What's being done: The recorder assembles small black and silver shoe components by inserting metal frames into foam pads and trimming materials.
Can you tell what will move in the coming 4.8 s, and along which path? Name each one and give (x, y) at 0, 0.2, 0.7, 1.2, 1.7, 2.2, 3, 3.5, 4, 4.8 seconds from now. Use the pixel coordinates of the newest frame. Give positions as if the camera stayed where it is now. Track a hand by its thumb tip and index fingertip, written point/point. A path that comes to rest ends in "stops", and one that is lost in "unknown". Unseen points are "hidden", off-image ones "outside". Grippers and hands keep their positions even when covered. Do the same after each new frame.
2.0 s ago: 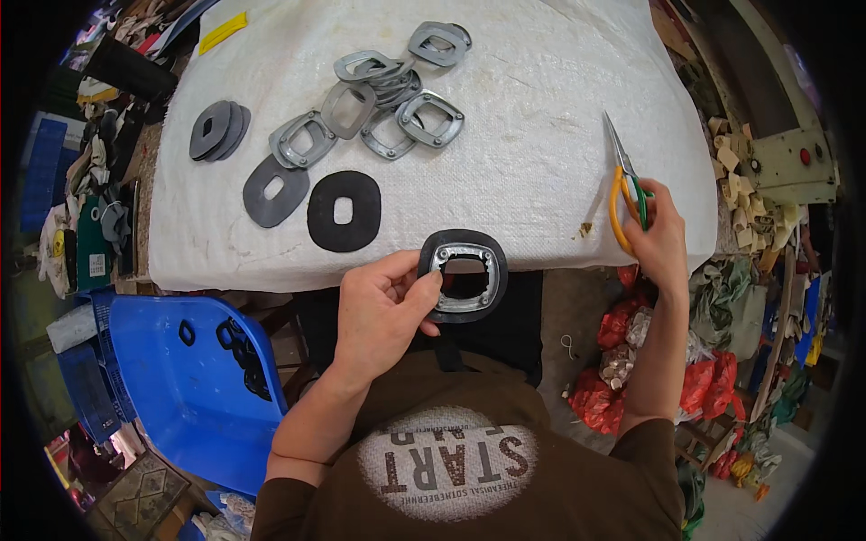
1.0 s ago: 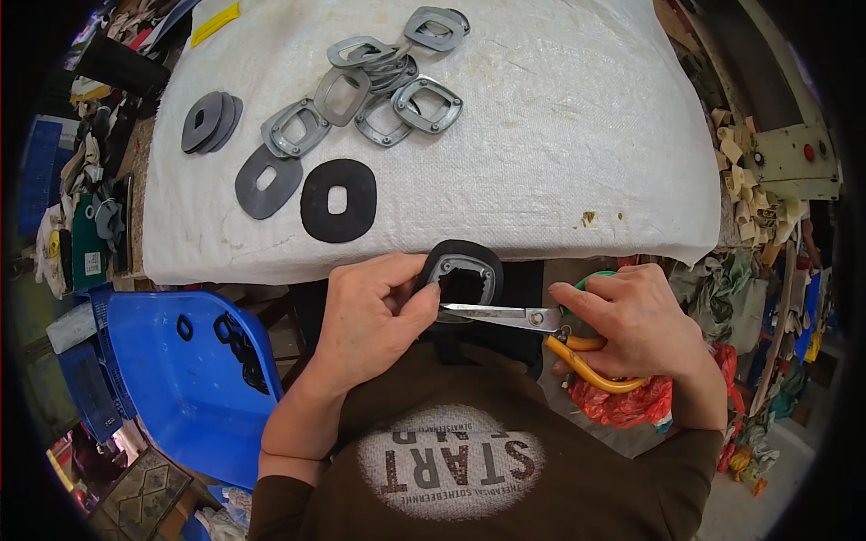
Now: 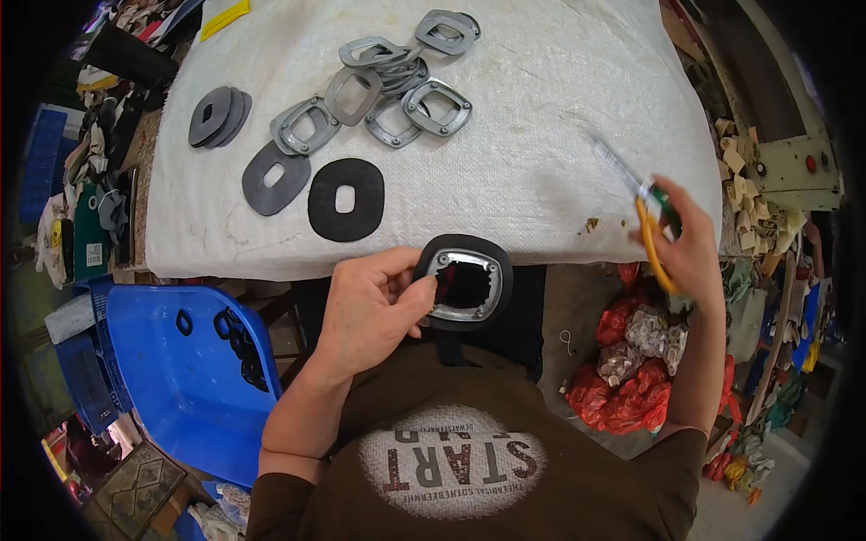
black foam pad with silver metal frame: (464, 281) (466, 275) (493, 260) (479, 249) (491, 264) (480, 251) (466, 252) (468, 255) (474, 250) (478, 262)
scissors with yellow and green handles: (647, 203) (643, 166) (635, 166) stops
left hand: (435, 281)/(445, 269) (438, 278)/(446, 265) (458, 270)/(469, 261) (446, 261)/(454, 255) (457, 272)/(459, 267) (448, 259)/(452, 247) (466, 280)/(455, 266) (467, 281)/(457, 269) (471, 279)/(462, 266) (451, 258)/(464, 262)
right hand: (638, 241)/(653, 187) (644, 198)/(658, 165) (523, 297)/(512, 250) (553, 267)/(516, 227) (470, 302)/(487, 249) (493, 278)/(513, 213) (494, 268)/(504, 219) (500, 268)/(506, 215) (510, 262)/(514, 210) (503, 265)/(513, 212)

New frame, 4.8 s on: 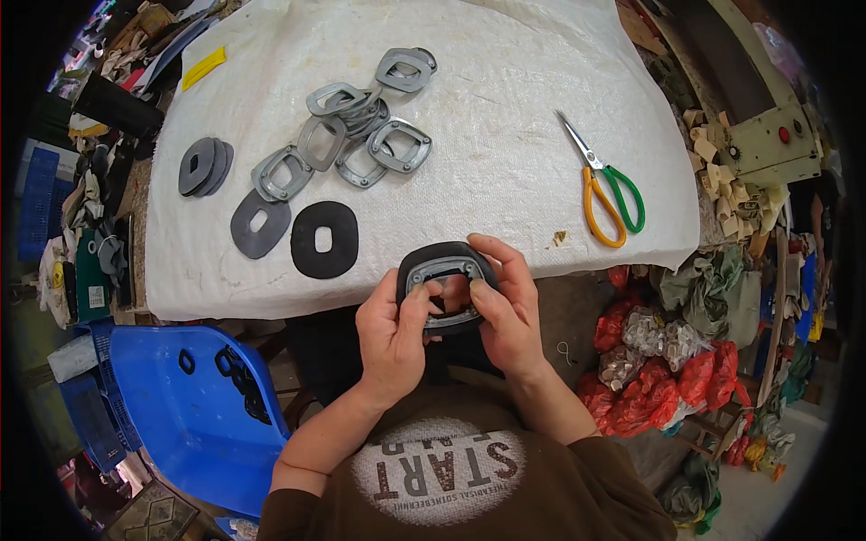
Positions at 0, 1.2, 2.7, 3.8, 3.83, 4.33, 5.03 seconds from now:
black foam pad with silver metal frame: (447, 287) (455, 289) (465, 286) (436, 283) (434, 285) (436, 308) (442, 311)
left hand: (419, 286)/(433, 288) (435, 288)/(443, 292) (445, 321)/(448, 318) (412, 285)/(407, 284) (410, 288)/(405, 288) (412, 302)/(408, 303) (426, 304)/(421, 301)
right hand: (470, 287)/(476, 236) (466, 282)/(479, 249) (489, 263)/(505, 228) (471, 287)/(475, 295) (469, 289)/(474, 298) (476, 312)/(478, 318) (485, 303)/(468, 293)

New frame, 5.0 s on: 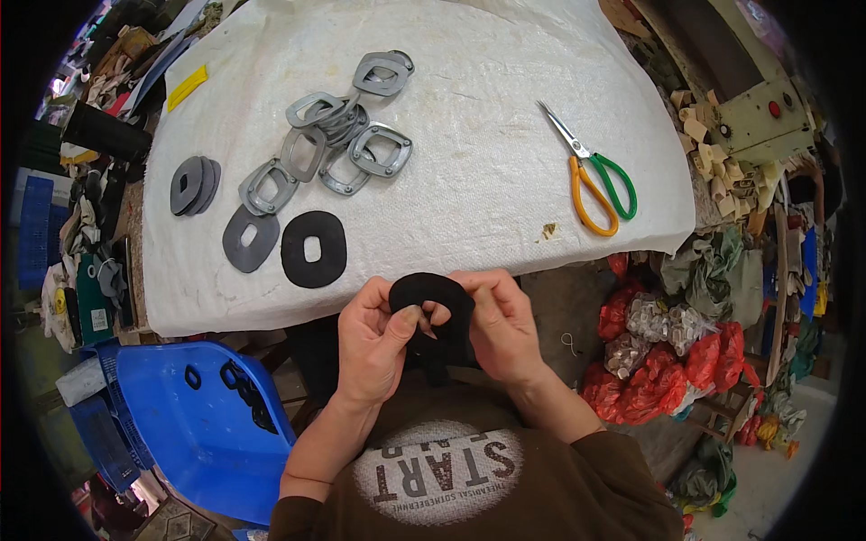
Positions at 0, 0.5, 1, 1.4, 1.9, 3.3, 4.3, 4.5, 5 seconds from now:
black foam pad with silver metal frame: (430, 314) (425, 315) (427, 314) (427, 314) (429, 321) (439, 340) (441, 336) (431, 322) (430, 295)
left hand: (413, 307)/(410, 305) (408, 310)/(403, 306) (417, 311)/(411, 309) (412, 308)/(404, 308) (420, 317)/(413, 313) (436, 327)/(433, 321) (439, 328)/(433, 320) (428, 311)/(411, 312) (430, 287)/(415, 276)
right hand: (473, 303)/(456, 294) (475, 296)/(464, 302) (485, 297)/(462, 291) (478, 292)/(468, 299) (483, 292)/(457, 300) (467, 313)/(469, 331) (464, 309)/(448, 320) (471, 294)/(454, 275) (469, 280)/(455, 275)

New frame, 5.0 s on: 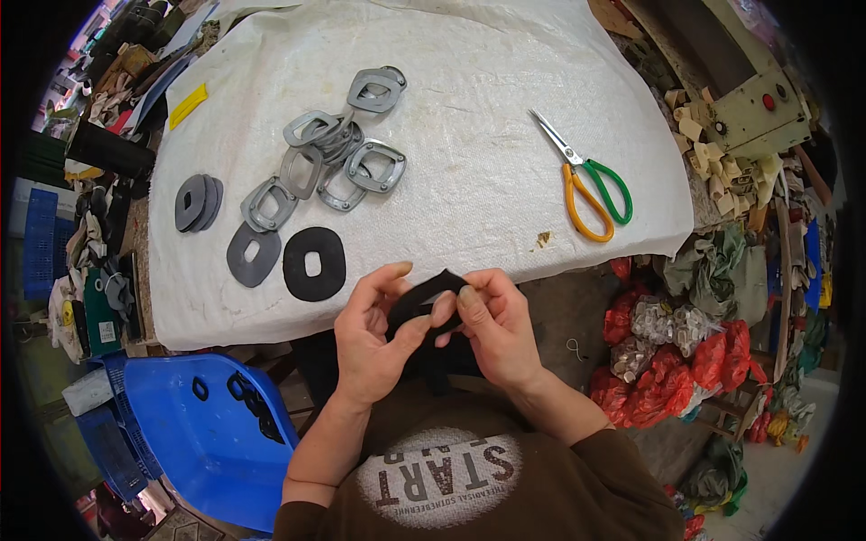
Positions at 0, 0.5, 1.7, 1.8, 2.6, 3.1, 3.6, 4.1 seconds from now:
black foam pad with silver metal frame: (428, 306) (425, 317) (419, 328) (418, 330) (407, 335) (413, 334) (413, 311) (409, 316)
left hand: (427, 298)/(412, 288) (413, 310)/(418, 307) (410, 323)/(419, 315) (411, 325)/(420, 318) (418, 329)/(419, 315) (410, 322)/(414, 312) (424, 318)/(416, 290) (396, 313)/(394, 314)
right hand: (466, 290)/(452, 285) (468, 293)/(457, 299) (468, 318)/(464, 326) (472, 311)/(467, 325) (453, 319)/(448, 324) (463, 300)/(454, 290) (447, 305)/(444, 299) (454, 298)/(454, 304)

